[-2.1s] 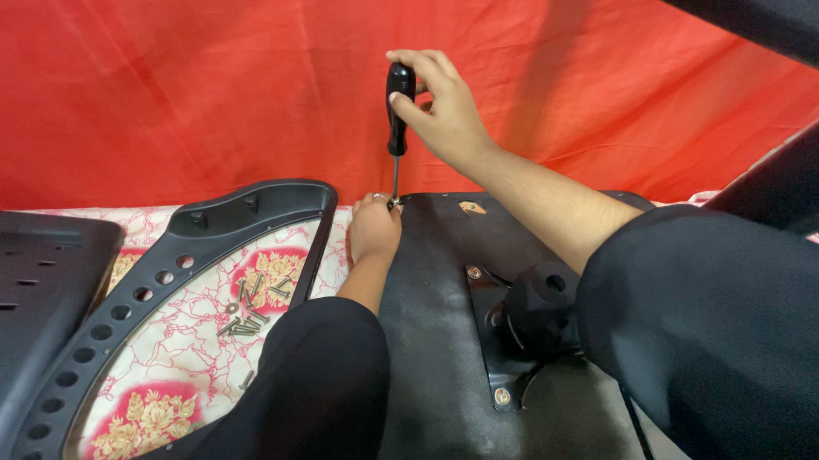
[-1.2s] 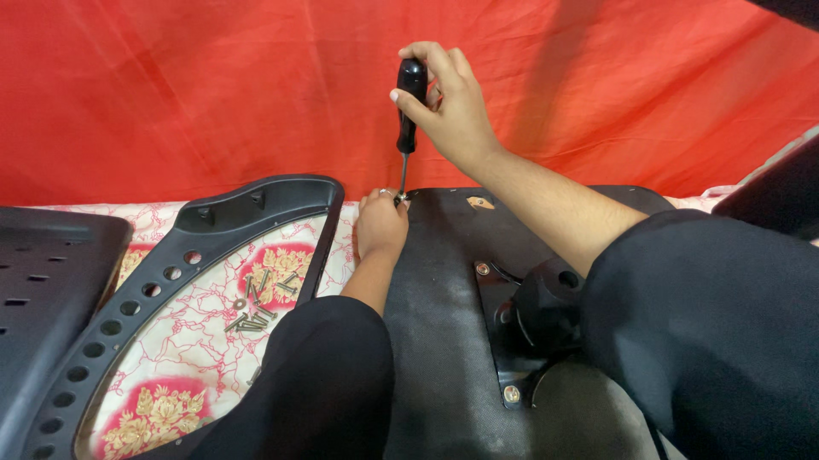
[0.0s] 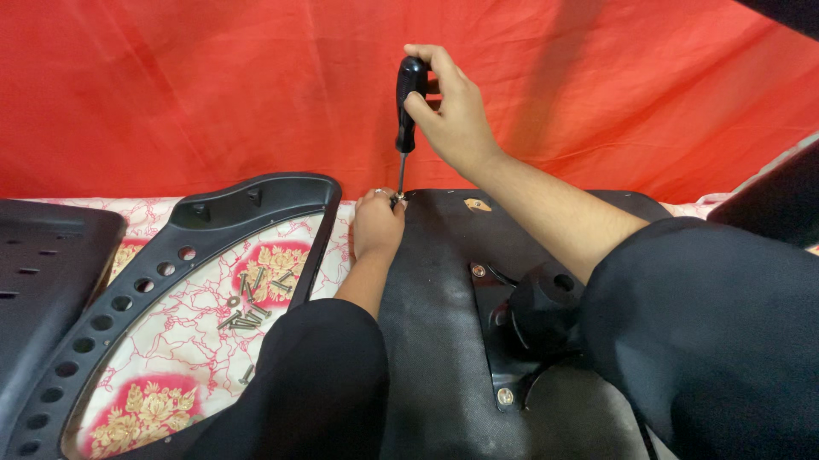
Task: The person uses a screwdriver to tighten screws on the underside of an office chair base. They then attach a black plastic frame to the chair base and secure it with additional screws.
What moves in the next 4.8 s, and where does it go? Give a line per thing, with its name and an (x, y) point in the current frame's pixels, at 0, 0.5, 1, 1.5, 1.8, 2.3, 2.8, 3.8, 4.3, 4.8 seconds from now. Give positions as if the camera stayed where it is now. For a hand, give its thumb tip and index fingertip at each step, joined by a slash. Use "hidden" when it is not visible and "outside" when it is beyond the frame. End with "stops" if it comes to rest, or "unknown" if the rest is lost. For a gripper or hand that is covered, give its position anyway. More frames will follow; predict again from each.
right hand: (408, 93)/(406, 48) (403, 92)/(400, 49) (405, 89)/(401, 48) (406, 88)/(398, 46) (391, 99)/(397, 61) (393, 98)/(400, 51) (391, 105)/(398, 54) (395, 95)/(407, 52) (383, 88)/(398, 54) (396, 84)/(393, 48)

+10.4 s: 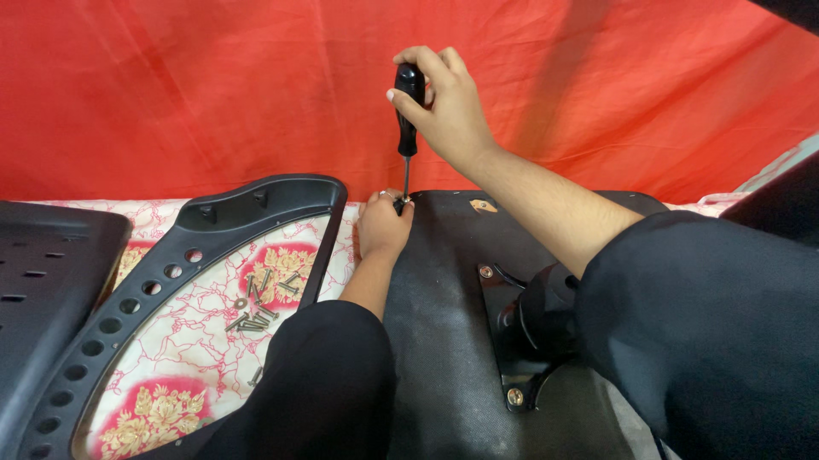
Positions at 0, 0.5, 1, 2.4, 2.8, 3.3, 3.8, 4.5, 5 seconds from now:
black-handled screwdriver: (408, 129) (409, 131) (408, 130) (409, 140) (410, 137) (415, 133) (427, 129) (419, 133) (415, 131)
silver screw: (406, 198) (406, 199) (406, 198) (428, 206) (425, 206) stops
left hand: (411, 203)/(401, 198) (412, 201)/(400, 197) (410, 201)/(399, 196) (419, 235)/(411, 206) (418, 239)/(411, 206) (419, 241)/(412, 205) (420, 237)/(410, 210) (440, 239)/(414, 205) (438, 238)/(413, 205)
right hand: (396, 97)/(400, 63) (399, 97)/(405, 67) (406, 93)/(399, 53) (386, 110)/(389, 78) (401, 103)/(397, 65) (409, 88)/(402, 50) (425, 88)/(418, 48) (417, 93)/(402, 48) (398, 95)/(401, 59)

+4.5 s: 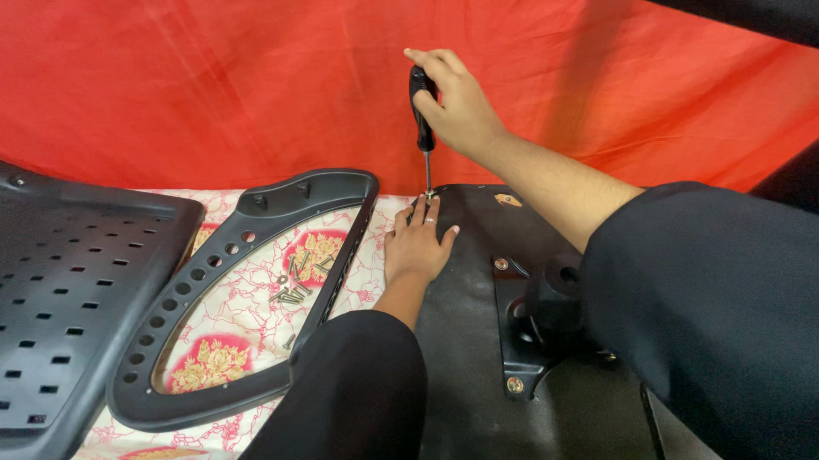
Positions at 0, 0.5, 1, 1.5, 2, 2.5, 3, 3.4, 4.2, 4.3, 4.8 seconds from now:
right hand: (421, 90)/(406, 49) (403, 93)/(406, 60) (398, 96)/(401, 65) (403, 97)/(403, 67) (405, 95)/(405, 62) (401, 95)/(396, 63) (403, 100)/(389, 64) (400, 96)/(402, 65) (406, 95)/(401, 58) (409, 95)/(404, 59) (416, 91)/(405, 49)

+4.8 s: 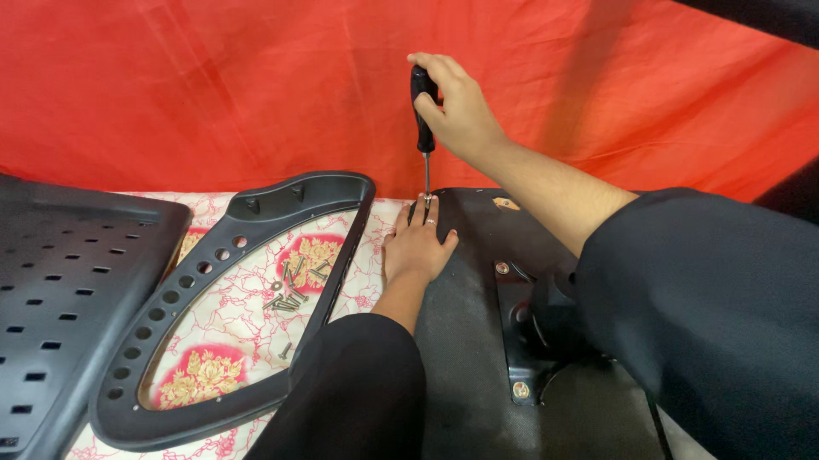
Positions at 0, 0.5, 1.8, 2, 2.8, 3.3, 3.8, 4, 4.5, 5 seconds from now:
right hand: (420, 93)/(410, 51) (402, 95)/(406, 64) (404, 95)/(407, 65) (418, 92)/(409, 62) (412, 92)/(413, 64) (421, 91)/(417, 59) (415, 95)/(399, 64) (411, 92)/(404, 62) (411, 95)/(420, 68) (422, 98)/(433, 66)

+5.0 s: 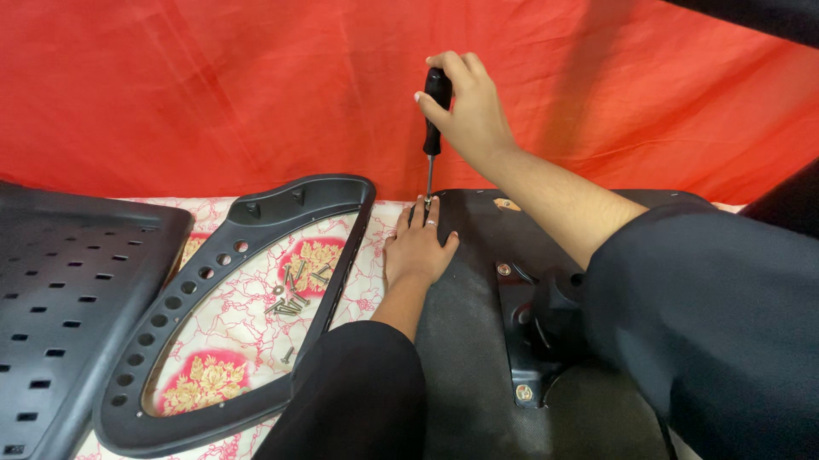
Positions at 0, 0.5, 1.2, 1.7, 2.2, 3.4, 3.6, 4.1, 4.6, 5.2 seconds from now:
right hand: (423, 100)/(435, 68) (415, 102)/(429, 74) (415, 98)/(413, 65) (415, 101)/(418, 66) (410, 103)/(412, 74) (416, 100)/(426, 75) (419, 95)/(420, 59) (419, 101)/(420, 62) (414, 103)/(420, 66) (404, 105)/(413, 77)

